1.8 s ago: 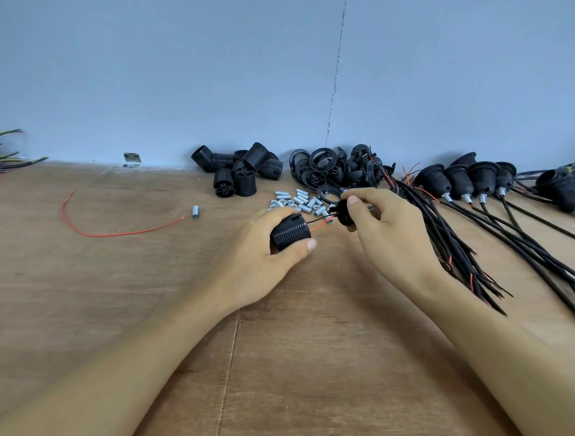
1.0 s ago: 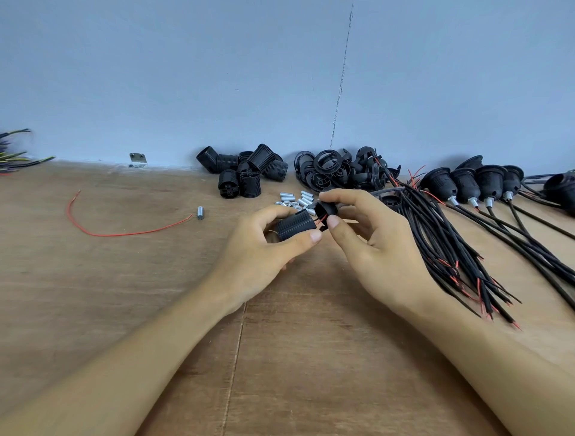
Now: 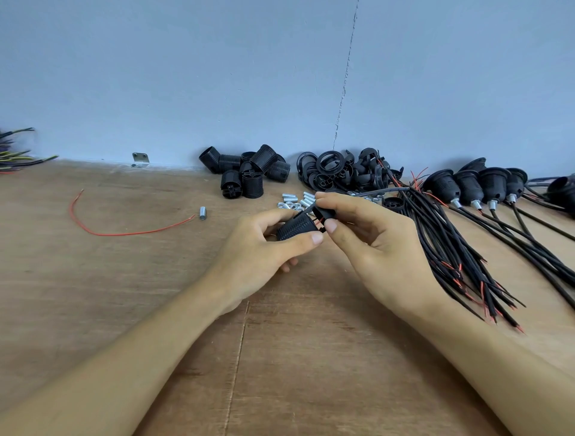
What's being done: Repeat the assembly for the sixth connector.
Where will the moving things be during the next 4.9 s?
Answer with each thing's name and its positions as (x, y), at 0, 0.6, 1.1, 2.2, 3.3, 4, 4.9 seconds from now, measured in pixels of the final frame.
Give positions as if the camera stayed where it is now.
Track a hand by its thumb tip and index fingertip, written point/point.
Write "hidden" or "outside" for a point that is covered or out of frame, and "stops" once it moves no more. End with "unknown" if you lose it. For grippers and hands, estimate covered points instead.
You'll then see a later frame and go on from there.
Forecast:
black threaded socket body: (296, 227) (294, 234) (301, 234) (307, 240) (323, 233) (318, 236) (291, 217)
black cable with red wire ends: (391, 190) (380, 186) (379, 177) (384, 179) (388, 178) (386, 181) (405, 211)
left hand: (322, 235)/(317, 223) (316, 239)/(306, 224) (330, 234)/(334, 211) (311, 216)/(333, 224) (331, 234)/(321, 226) (342, 245)/(314, 227) (303, 220)/(289, 210)
right hand: (327, 224)/(318, 202) (310, 237)/(306, 203) (300, 253)/(310, 184) (286, 257)/(306, 205) (299, 256)/(316, 199) (303, 262)/(307, 209) (308, 237)/(314, 201)

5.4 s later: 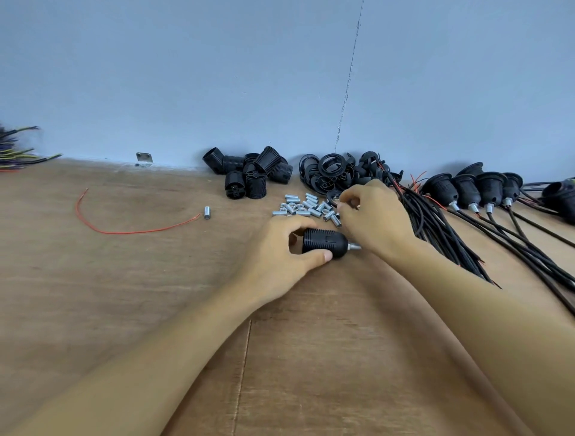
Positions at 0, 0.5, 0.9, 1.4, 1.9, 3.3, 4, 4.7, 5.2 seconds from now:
black threaded socket body: (317, 243) (316, 242) (316, 241) (315, 243) (317, 227) (321, 228) (319, 232) (324, 218) (316, 235)
black socket cap with metal stem: (339, 245) (338, 245) (335, 244) (337, 241) (338, 235) (345, 235) (341, 241) (345, 226) (338, 236)
black cable with red wire ends: (410, 218) (414, 222) (417, 227) (420, 225) (419, 224) (420, 226) stops
black plastic shade ring: (341, 199) (343, 175) (308, 210) (284, 206) (300, 221) (305, 225) (304, 226) (310, 213) (301, 234)
left hand: (332, 253)/(329, 230) (324, 253)/(308, 204) (317, 248)/(320, 195) (283, 206)/(287, 195) (295, 216)/(296, 226) (302, 234)/(311, 203) (301, 243)/(312, 207) (308, 234)/(302, 208) (307, 211)/(306, 200)
right hand: (344, 202)/(339, 198) (338, 170)/(330, 178) (329, 207)/(324, 224) (316, 229)/(320, 213) (308, 243)/(314, 210) (317, 246)/(331, 218) (314, 252)/(329, 225) (323, 233)/(327, 211) (314, 247)/(319, 221)

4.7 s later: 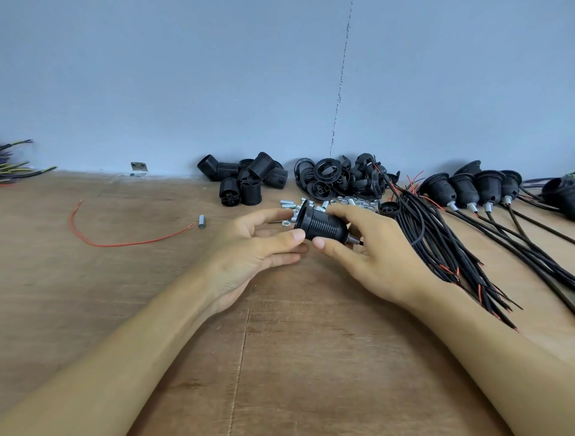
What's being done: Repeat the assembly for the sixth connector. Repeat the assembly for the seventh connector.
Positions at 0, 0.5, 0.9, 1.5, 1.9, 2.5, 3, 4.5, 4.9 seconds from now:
black threaded socket body: (318, 224) (311, 241) (320, 223) (312, 235) (326, 214) (315, 228) (301, 217) (457, 171) (467, 176)
black socket cap with metal stem: (340, 231) (333, 242) (341, 229) (334, 237) (346, 222) (336, 232) (321, 218) hidden hidden
black cable with red wire ends: (421, 229) (421, 228) (426, 230) (420, 229) (424, 232) (419, 226) (420, 216) hidden (538, 247)
black plastic shade ring: (304, 219) (296, 241) (307, 219) (298, 235) (313, 210) (301, 224) (286, 217) (454, 164) (466, 167)
left hand: (302, 241)/(296, 214) (299, 218)/(300, 207) (278, 202)/(293, 222) (264, 185)/(299, 199) (270, 194)/(303, 209) (308, 224)/(308, 212) (288, 222)/(287, 200) (314, 220)/(319, 241) (318, 223)/(323, 242)
right hand: (317, 239)/(322, 216) (309, 254)/(314, 227) (320, 237)/(326, 212) (310, 249)/(316, 222) (323, 227)/(329, 204) (310, 245)/(316, 215) (316, 231)/(320, 201) (475, 164)/(480, 185) (467, 182)/(485, 181)

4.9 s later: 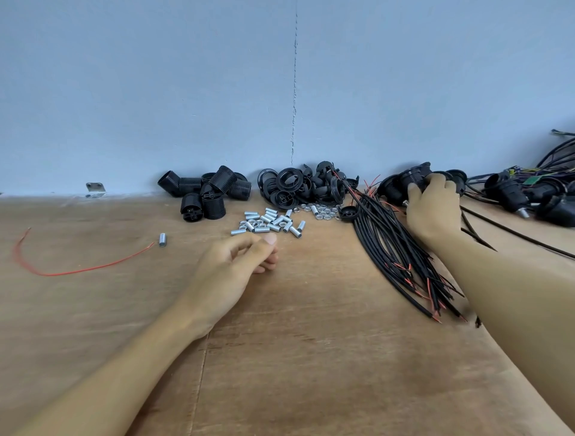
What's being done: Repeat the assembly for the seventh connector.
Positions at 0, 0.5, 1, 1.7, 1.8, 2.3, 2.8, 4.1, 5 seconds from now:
black cable with red wire ends: (476, 239) (484, 247) (465, 259) stops
black domed socket cap: (349, 214) (349, 214) (331, 211) (262, 260) (256, 256) (272, 259) (266, 249) (278, 251) (272, 255)
small silver nut: hidden hidden hidden hidden hidden hidden (308, 216) (293, 224) (266, 225)
left hand: (272, 235)/(282, 251) (276, 237)/(282, 256) (276, 254)/(281, 251) (259, 263)/(269, 245) (249, 261)/(263, 241) (277, 271)/(290, 239) (256, 256)/(271, 231) (274, 256)/(283, 258) (249, 234)/(253, 233)
right hand: (416, 183)/(432, 181) (401, 186)/(410, 180) (324, 212)/(327, 204) (307, 214)/(304, 201) (319, 223)/(318, 200) (313, 227)/(305, 222) (309, 214)/(304, 207) (294, 224)/(287, 219) (265, 233)/(259, 216)

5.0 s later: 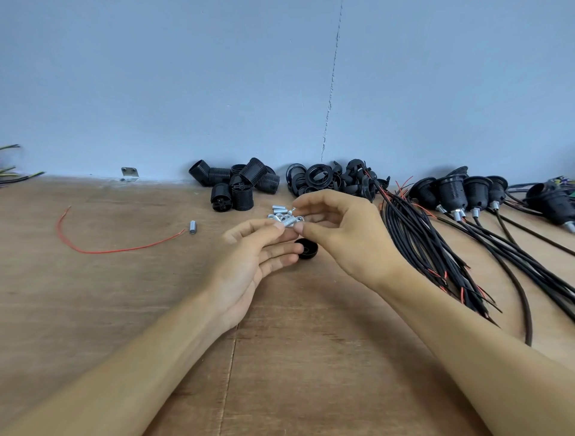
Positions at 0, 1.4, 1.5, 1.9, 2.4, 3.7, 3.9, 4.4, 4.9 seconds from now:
right hand: (297, 227)/(294, 209) (296, 228)/(291, 218) (296, 229)/(293, 218) (297, 229)/(292, 222) (296, 229)/(289, 218) (308, 201)/(289, 233) (310, 197)/(295, 228) (308, 199)/(292, 233) (309, 198)/(292, 233)

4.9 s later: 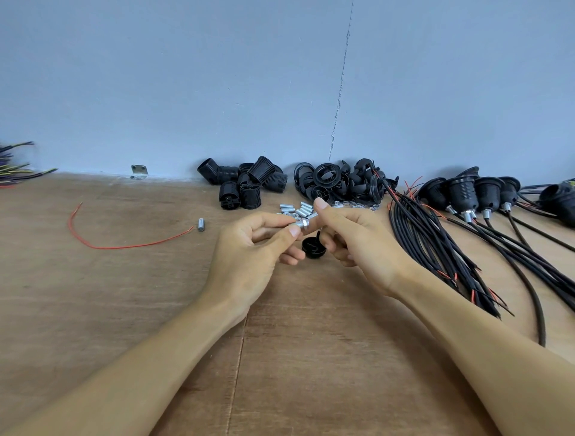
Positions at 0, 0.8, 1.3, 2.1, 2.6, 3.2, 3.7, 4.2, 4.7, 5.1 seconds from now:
black domed socket cap: (314, 247) (314, 247) (314, 247) (315, 244) (313, 213) (304, 222) (302, 224) (316, 230) (300, 215) (311, 232)
silver threaded metal tube: (300, 223) (295, 225) (295, 224) (291, 232) (292, 232) (288, 225) (286, 224) (298, 229) (286, 220) (296, 232)
small silver nut: (305, 222) (297, 224) (299, 223) (296, 231) (296, 232) (292, 224) (290, 224) (303, 229) (290, 219) (299, 232)
left hand: (295, 229)/(296, 224) (289, 231)/(290, 225) (289, 229)/(291, 224) (287, 234)/(287, 228) (288, 235)/(287, 228) (284, 226)/(284, 222) (283, 226)/(282, 222) (295, 234)/(296, 226) (284, 225)/(283, 219) (290, 234)/(292, 230)
right hand: (318, 197)/(300, 232) (317, 204)/(303, 227) (317, 204)/(303, 238) (301, 253)/(296, 237) (321, 207)/(316, 204) (312, 221)/(302, 211) (309, 222)/(301, 210) (319, 193)/(308, 234) (323, 190)/(294, 242) (329, 185)/(295, 215)

